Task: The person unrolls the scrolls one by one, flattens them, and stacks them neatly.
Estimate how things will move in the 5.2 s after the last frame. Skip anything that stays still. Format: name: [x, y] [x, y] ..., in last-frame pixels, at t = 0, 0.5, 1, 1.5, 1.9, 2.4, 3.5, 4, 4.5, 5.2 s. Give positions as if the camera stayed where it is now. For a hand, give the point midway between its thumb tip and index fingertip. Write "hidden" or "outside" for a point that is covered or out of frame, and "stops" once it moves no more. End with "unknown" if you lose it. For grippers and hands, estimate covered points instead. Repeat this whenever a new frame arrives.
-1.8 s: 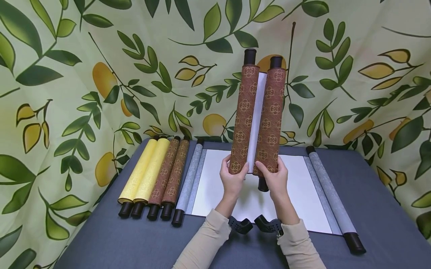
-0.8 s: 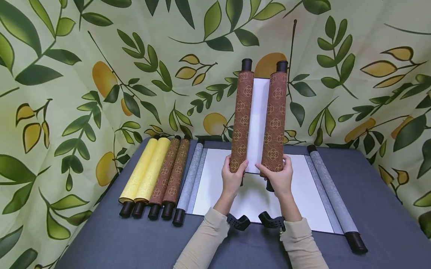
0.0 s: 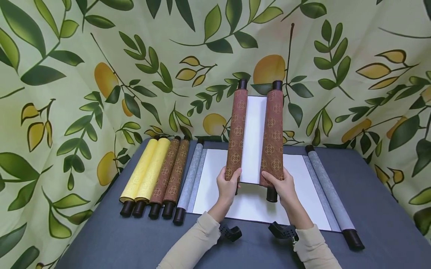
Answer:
left hand: [241, 168] [237, 174] [239, 176] [237, 173] [234, 172] [233, 169] [233, 172] [233, 170] [232, 169] [229, 167]
right hand: [270, 168] [271, 173] [268, 175] [271, 174] [273, 174] [275, 175] [279, 176] [280, 173] [285, 174] [286, 174]

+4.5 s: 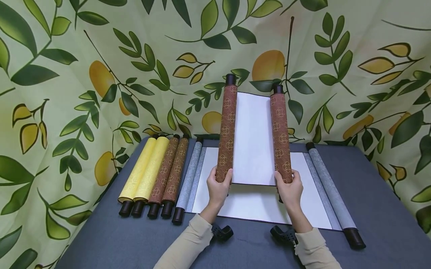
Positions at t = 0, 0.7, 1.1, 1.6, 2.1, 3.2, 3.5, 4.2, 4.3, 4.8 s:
left hand: [231, 169] [228, 166] [229, 167] [224, 165] [223, 165] [216, 164] [215, 163] [211, 161] stops
right hand: [285, 173] [286, 173] [287, 171] [287, 171] [288, 173] [290, 172] [292, 172] [299, 171] [299, 170] [301, 168]

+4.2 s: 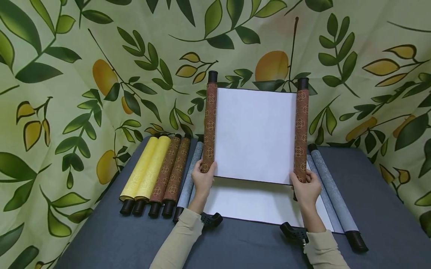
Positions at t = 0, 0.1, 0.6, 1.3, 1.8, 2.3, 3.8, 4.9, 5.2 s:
left hand: [212, 161] [213, 161] [214, 158] [209, 160] [210, 162] [212, 163] [210, 162] [205, 160] [203, 158]
right hand: [301, 172] [301, 172] [304, 170] [303, 173] [305, 170] [312, 172] [314, 170] [318, 171] [318, 171]

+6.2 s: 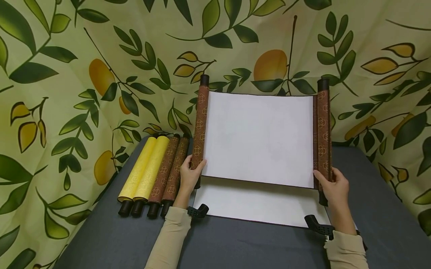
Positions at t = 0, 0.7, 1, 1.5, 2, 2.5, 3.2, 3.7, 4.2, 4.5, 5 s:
left hand: [203, 159] [200, 158] [199, 155] [198, 156] [198, 157] [197, 157] [194, 156] stops
right hand: [326, 170] [328, 169] [331, 169] [330, 171] [327, 170] [333, 171] [334, 171] [335, 170] [332, 171] [334, 171] [336, 171]

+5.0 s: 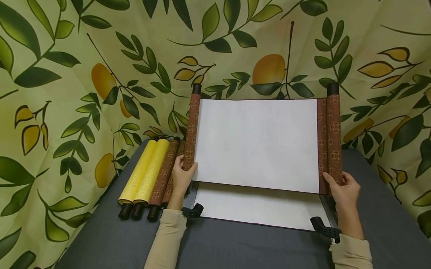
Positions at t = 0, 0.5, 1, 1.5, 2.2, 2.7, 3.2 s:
brown patterned scroll: [257, 143] [257, 143] [256, 144] [258, 144] [261, 144] [267, 142] [273, 145]
right hand: [335, 173] [336, 173] [336, 174] [341, 175] [346, 175] [356, 172] [369, 175]

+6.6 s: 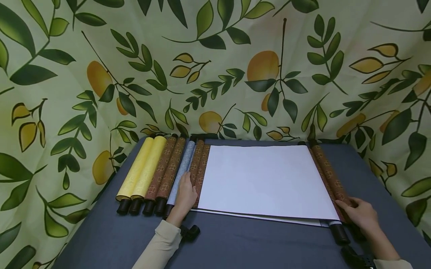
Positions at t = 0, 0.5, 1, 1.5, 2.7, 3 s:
left hand: [193, 181] [194, 181] [194, 183] [189, 179] [159, 176] [159, 175]

